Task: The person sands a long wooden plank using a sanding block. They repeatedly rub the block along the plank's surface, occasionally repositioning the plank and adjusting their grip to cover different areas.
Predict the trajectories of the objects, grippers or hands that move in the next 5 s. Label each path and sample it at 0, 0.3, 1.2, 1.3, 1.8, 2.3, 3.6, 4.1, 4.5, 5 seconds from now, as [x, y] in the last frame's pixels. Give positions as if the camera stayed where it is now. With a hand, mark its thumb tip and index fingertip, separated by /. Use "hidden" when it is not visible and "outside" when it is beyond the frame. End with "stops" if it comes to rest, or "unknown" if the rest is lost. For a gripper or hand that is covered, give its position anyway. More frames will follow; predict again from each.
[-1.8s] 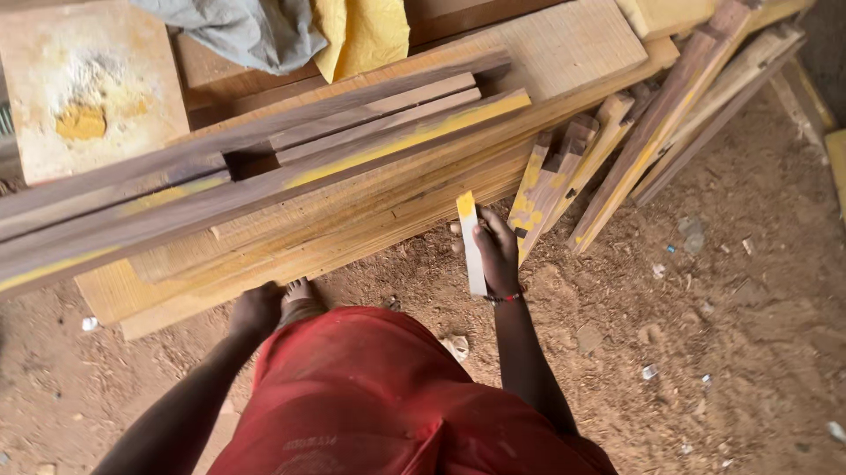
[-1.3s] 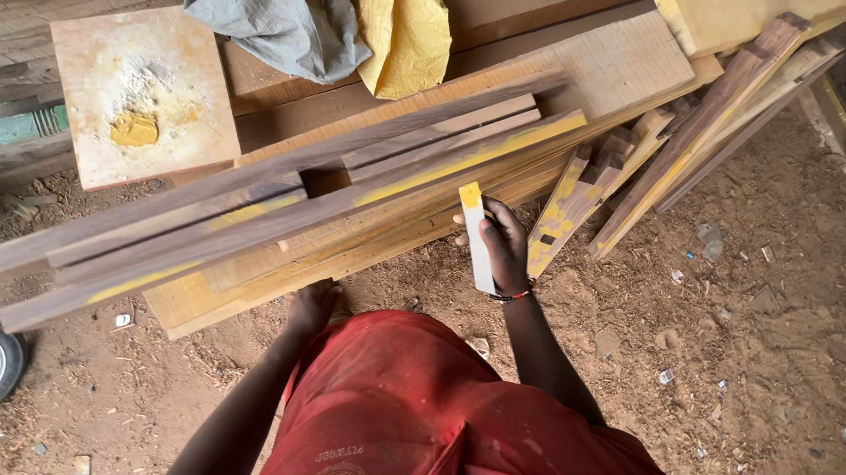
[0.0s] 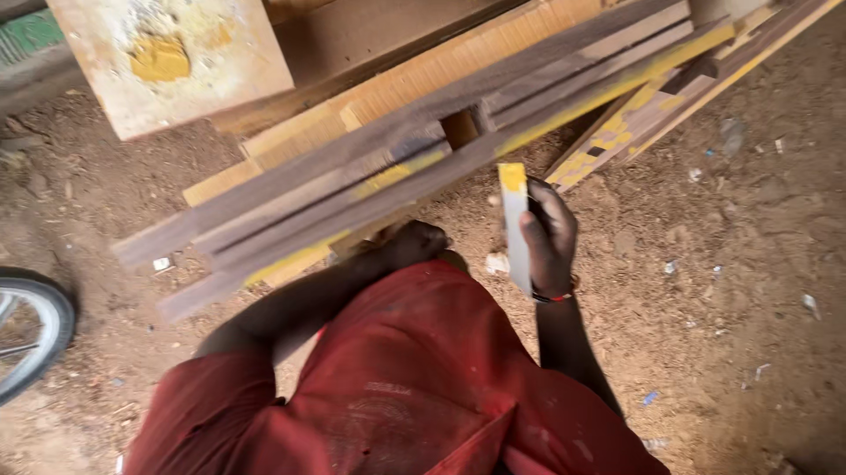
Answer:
metal putty scraper with yellow filler on its tip: [516, 227] [512, 249] [503, 284] [471, 290] [353, 277] [380, 268] [368, 300] [456, 303] [509, 283] [474, 246]
left hand: [447, 241]/[437, 250] [430, 251]/[421, 252] [394, 284]/[394, 282] [383, 285]/[386, 284] [315, 283]/[327, 262] [306, 284]/[316, 272] [266, 262]/[272, 273] [271, 285]/[258, 298] [238, 305]/[255, 308] [245, 281]/[204, 248]
right hand: [527, 216]/[519, 181] [518, 239]/[504, 201] [507, 274]/[482, 238] [473, 282]/[456, 244] [340, 288]/[345, 252] [361, 258]/[369, 221] [356, 289]/[358, 257] [447, 290]/[433, 252] [505, 272]/[478, 240] [457, 251]/[451, 209]

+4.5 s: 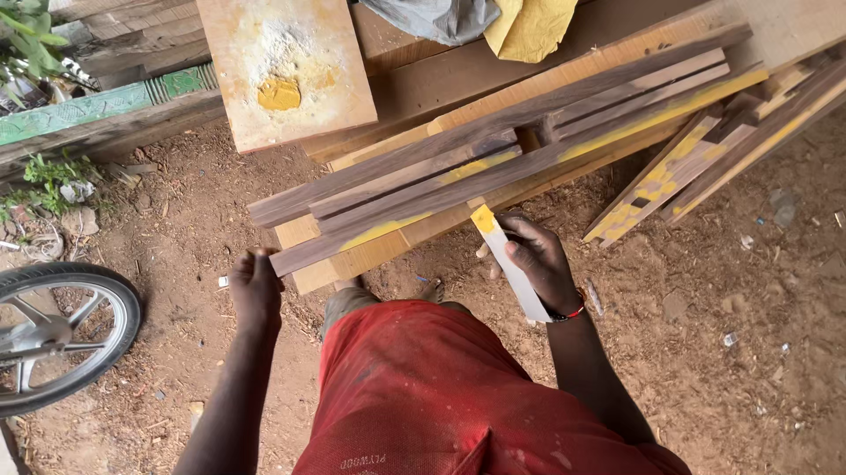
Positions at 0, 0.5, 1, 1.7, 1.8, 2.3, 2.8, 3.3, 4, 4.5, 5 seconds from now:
metal putty scraper with yellow filler on its tip: [510, 264] [483, 218] [433, 200] [411, 192] [416, 195] [458, 184] [470, 166] [418, 191] [472, 311] [507, 341] [490, 284]
left hand: [263, 254]/[277, 260] [281, 196]/[256, 166] [287, 169]/[279, 152] [290, 173]/[290, 150] [291, 172]/[290, 150] [285, 167]/[286, 144] [284, 162]/[290, 139] [289, 157]/[295, 140] [388, 162]/[416, 138] [518, 100]/[542, 97] [339, 110]/[331, 120]
right hand: [508, 248]/[489, 223] [467, 221]/[469, 182] [418, 207]/[428, 174] [399, 202]/[410, 166] [404, 204]/[415, 167] [446, 189]/[453, 157] [450, 146]/[463, 145] [405, 166]/[420, 171] [457, 285]/[468, 266] [499, 326]/[506, 303] [487, 286]/[486, 262]

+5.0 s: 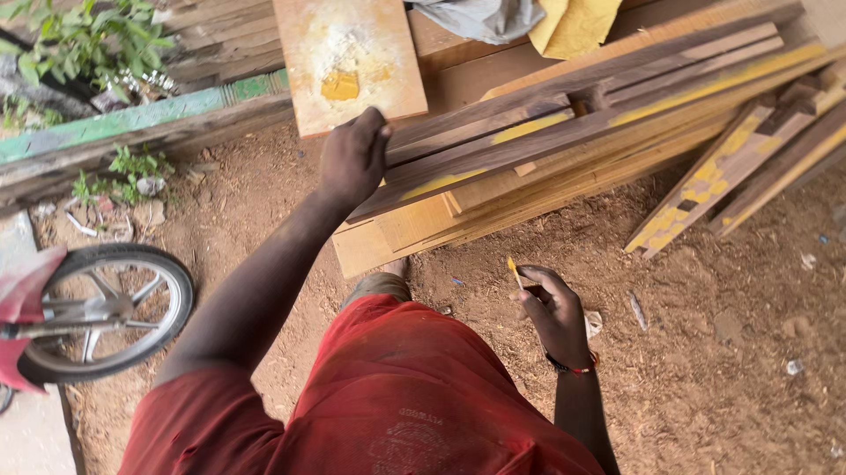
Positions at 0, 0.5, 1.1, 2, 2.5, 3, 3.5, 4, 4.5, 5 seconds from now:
metal putty scraper with yellow filler on its tip: [526, 293] [501, 269] [489, 305] [516, 289] [615, 324] [707, 296] [738, 177] [719, 144] [686, 137] [661, 115]
left hand: [387, 124]/[380, 133] [405, 151]/[385, 169] [414, 147]/[409, 135] [373, 155]/[373, 135] [509, 234]/[518, 201] [620, 187]/[628, 168] [678, 159]/[680, 146] [728, 132]/[715, 131] [690, 123]/[669, 131] [663, 108]/[649, 114]
right hand: [523, 294]/[522, 271] [492, 259]/[494, 233] [480, 289]/[496, 274] [513, 281]/[512, 271] [629, 312]/[612, 291] [711, 284]/[715, 258] [753, 163]/[738, 148] [757, 122]/[776, 89] [762, 128]/[764, 114] [727, 139]/[713, 123]

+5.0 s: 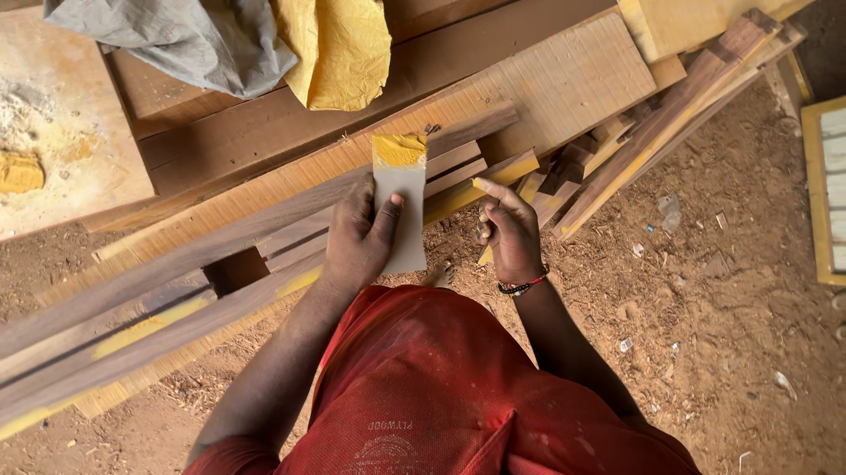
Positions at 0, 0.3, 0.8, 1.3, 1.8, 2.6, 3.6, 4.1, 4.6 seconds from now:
metal putty scraper with yellow filler on its tip: [400, 203] [409, 209] [403, 213] [403, 218] [401, 214] [400, 203] [393, 196] [400, 187] [439, 215]
left hand: [397, 198]/[391, 199] [408, 202]/[397, 210] [402, 207]/[398, 207] [404, 212]/[400, 212] [398, 205]/[401, 210] [400, 193]/[399, 197] [389, 188]/[388, 191] [397, 177]/[399, 179] [437, 208]/[433, 216]
right hand: [489, 206]/[479, 182] [479, 213]/[485, 179] [451, 224]/[491, 177] [471, 217]/[476, 175] [463, 218]/[460, 178] [473, 206]/[479, 173] [513, 177]/[468, 178] [500, 180]/[478, 178] [489, 226]/[483, 210]

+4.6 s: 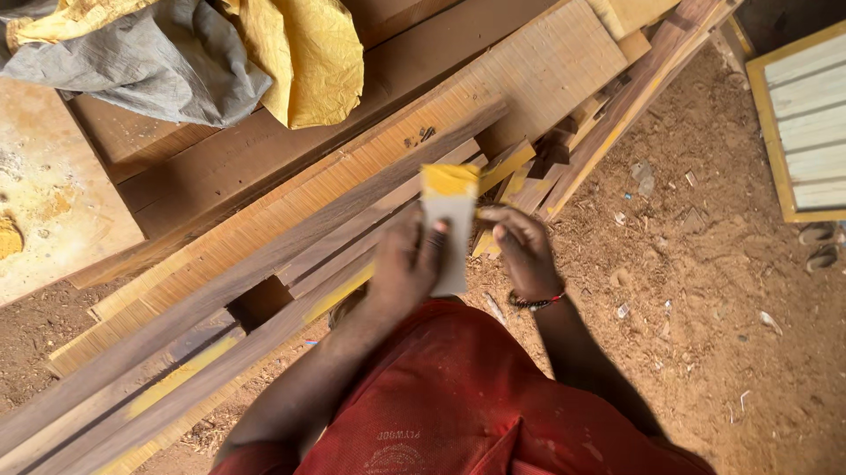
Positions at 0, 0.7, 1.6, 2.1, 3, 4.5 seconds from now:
metal putty scraper with yellow filler on its tip: [446, 228] [472, 243] [471, 222] [490, 207] [506, 205] [470, 214]
left hand: [444, 222]/[438, 230] [420, 260]/[419, 251] [358, 222]/[357, 215] [361, 224]/[356, 217] [363, 226]/[358, 222] [326, 253]/[320, 250]
right hand: [494, 230]/[484, 215] [460, 257]/[462, 215] [457, 226]/[463, 188] [478, 215]/[482, 180] [492, 214]/[493, 180] [480, 234]/[454, 213]

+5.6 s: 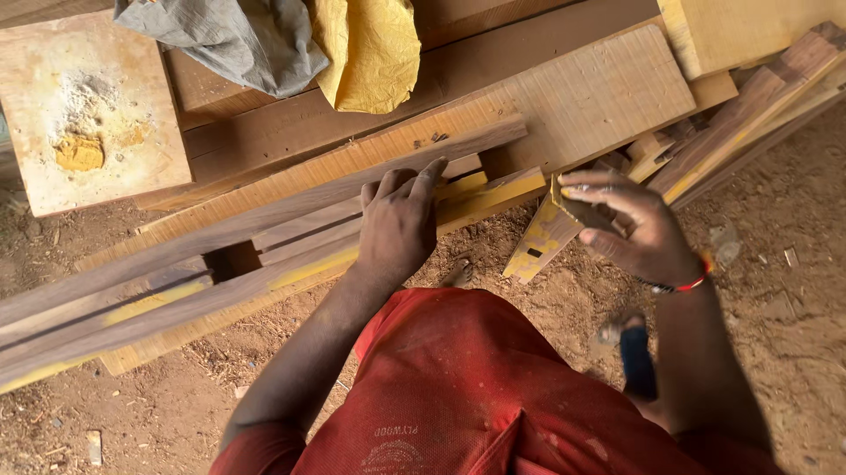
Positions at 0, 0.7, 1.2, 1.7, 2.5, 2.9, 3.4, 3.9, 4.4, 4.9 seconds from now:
metal putty scraper with yellow filler on its tip: [591, 216] [578, 233] [433, 144] [419, 166] [532, 206] [528, 223] [498, 214] [534, 195] [499, 207] [497, 249]
left hand: [431, 200]/[437, 158] [436, 184]/[447, 142] [450, 184]/[446, 182] [409, 190]/[406, 178] [521, 245]/[525, 234] [469, 256]/[461, 262] [400, 253]/[401, 251] [350, 268]/[346, 263] [338, 278]/[333, 271] [342, 268]/[345, 260]
right hand: [581, 233]/[574, 194] [586, 227]/[559, 194] [480, 134]/[462, 121] [549, 197]/[538, 185] [576, 227]/[525, 188] [552, 229]/[511, 187] [496, 228]/[491, 183] [516, 200]/[526, 170] [473, 193]/[484, 180] [502, 232]/[498, 204]

